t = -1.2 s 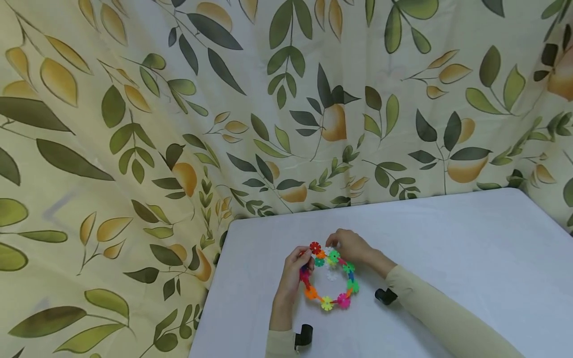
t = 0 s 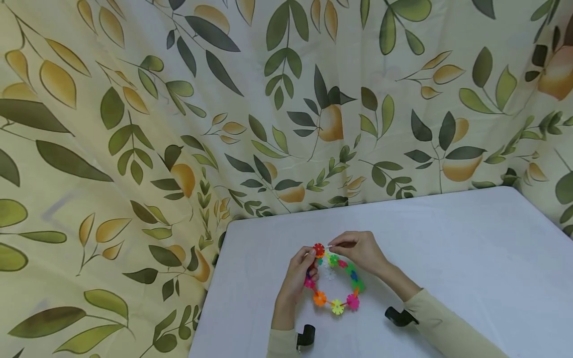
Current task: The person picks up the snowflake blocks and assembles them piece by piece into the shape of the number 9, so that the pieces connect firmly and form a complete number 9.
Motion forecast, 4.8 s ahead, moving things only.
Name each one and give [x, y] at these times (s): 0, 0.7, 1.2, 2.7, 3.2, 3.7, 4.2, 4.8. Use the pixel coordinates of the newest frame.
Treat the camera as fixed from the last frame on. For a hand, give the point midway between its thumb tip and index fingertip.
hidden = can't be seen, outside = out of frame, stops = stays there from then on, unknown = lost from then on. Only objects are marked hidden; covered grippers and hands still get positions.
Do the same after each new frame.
right hand: [340, 248] [341, 249] [339, 252] [352, 255] [353, 255] [352, 247] stops

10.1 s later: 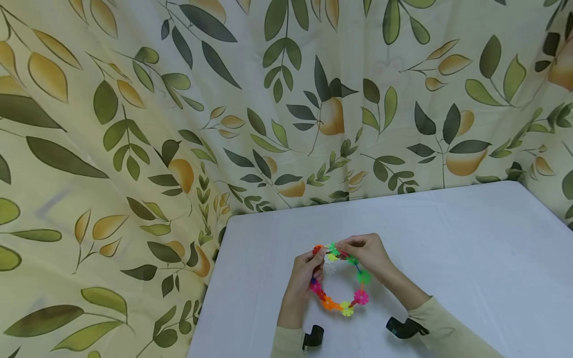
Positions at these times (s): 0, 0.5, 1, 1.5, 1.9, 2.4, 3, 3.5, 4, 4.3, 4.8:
white snowflake block: [326, 250] [327, 249] [326, 250] [329, 249] [331, 249] [335, 251] [341, 251] [343, 253] [341, 253] [340, 256] [338, 257]
white snowflake block: hidden hidden hidden [338, 240] [333, 236] [327, 239] [328, 240] [323, 241] [326, 244] stops
right hand: [346, 244] [349, 238] [345, 247] [350, 241] [343, 231] [335, 236] stops

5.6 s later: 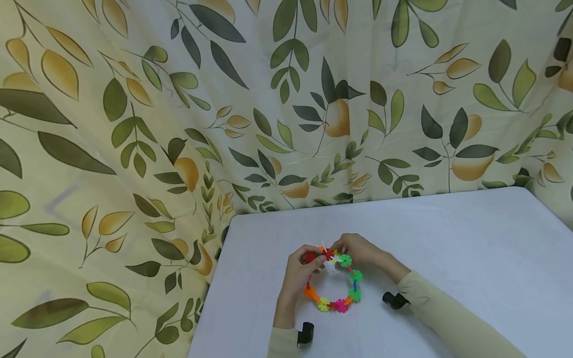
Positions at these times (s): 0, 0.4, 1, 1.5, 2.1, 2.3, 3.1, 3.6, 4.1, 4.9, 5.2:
yellow snowflake block: [337, 256] [334, 251] [331, 235] [321, 237] [318, 239] [319, 241] [318, 242] stops
yellow snowflake block: hidden [333, 251] [333, 251] [333, 251] [333, 251] [333, 251] [333, 251] [333, 251] [332, 253] [324, 234] [320, 233]
left hand: [334, 254] [332, 251] [333, 250] [333, 251] [335, 252] [334, 253] [335, 253] [327, 247] stops
right hand: [344, 256] [350, 254] [340, 233] [331, 233] [328, 237] [328, 239] [329, 239] [340, 240] [343, 251] [336, 232] [333, 231]

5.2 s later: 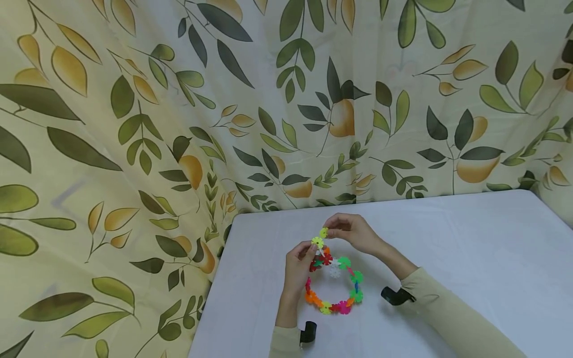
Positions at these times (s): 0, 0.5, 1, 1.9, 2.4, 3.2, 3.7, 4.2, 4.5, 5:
white snowflake block: [336, 262] [338, 263] [338, 265] [332, 264] [330, 264] [331, 266] [333, 268] [334, 269] stops
white snowflake block: [321, 252] [324, 253] [325, 254] [319, 254] [316, 255] [317, 258] [319, 259] [321, 259] stops
yellow snowflake block: [318, 243] [321, 243] [321, 244] [314, 244] [311, 245] [313, 248] [317, 250] [320, 250] [321, 254] [321, 255]
yellow snowflake block: [323, 233] [324, 234] [321, 235] [316, 236] [313, 238] [315, 239] [319, 240] [320, 241] [321, 244] [321, 246]
orange snowflake block: [326, 252] [326, 252] [326, 252] [326, 252] [325, 251] [331, 242] [324, 232] [324, 232] [323, 235] [324, 237]
right hand: [337, 231] [336, 232] [333, 233] [335, 237] [335, 252] [340, 239] [336, 229] stops

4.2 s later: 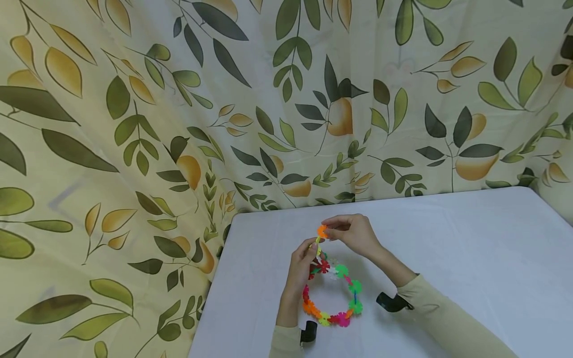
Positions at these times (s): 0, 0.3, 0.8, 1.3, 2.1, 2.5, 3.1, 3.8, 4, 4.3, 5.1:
yellow snowflake block: [319, 241] [320, 244] [319, 245] [316, 244] [315, 245] [315, 244] [316, 245] [321, 247] [322, 247] [322, 249] [322, 252]
white snowflake block: hidden hidden hidden hidden [335, 264] [338, 261] [334, 239] stops
right hand: [334, 229] [333, 231] [335, 233] [341, 234] [344, 264] [348, 262] [346, 238] stops

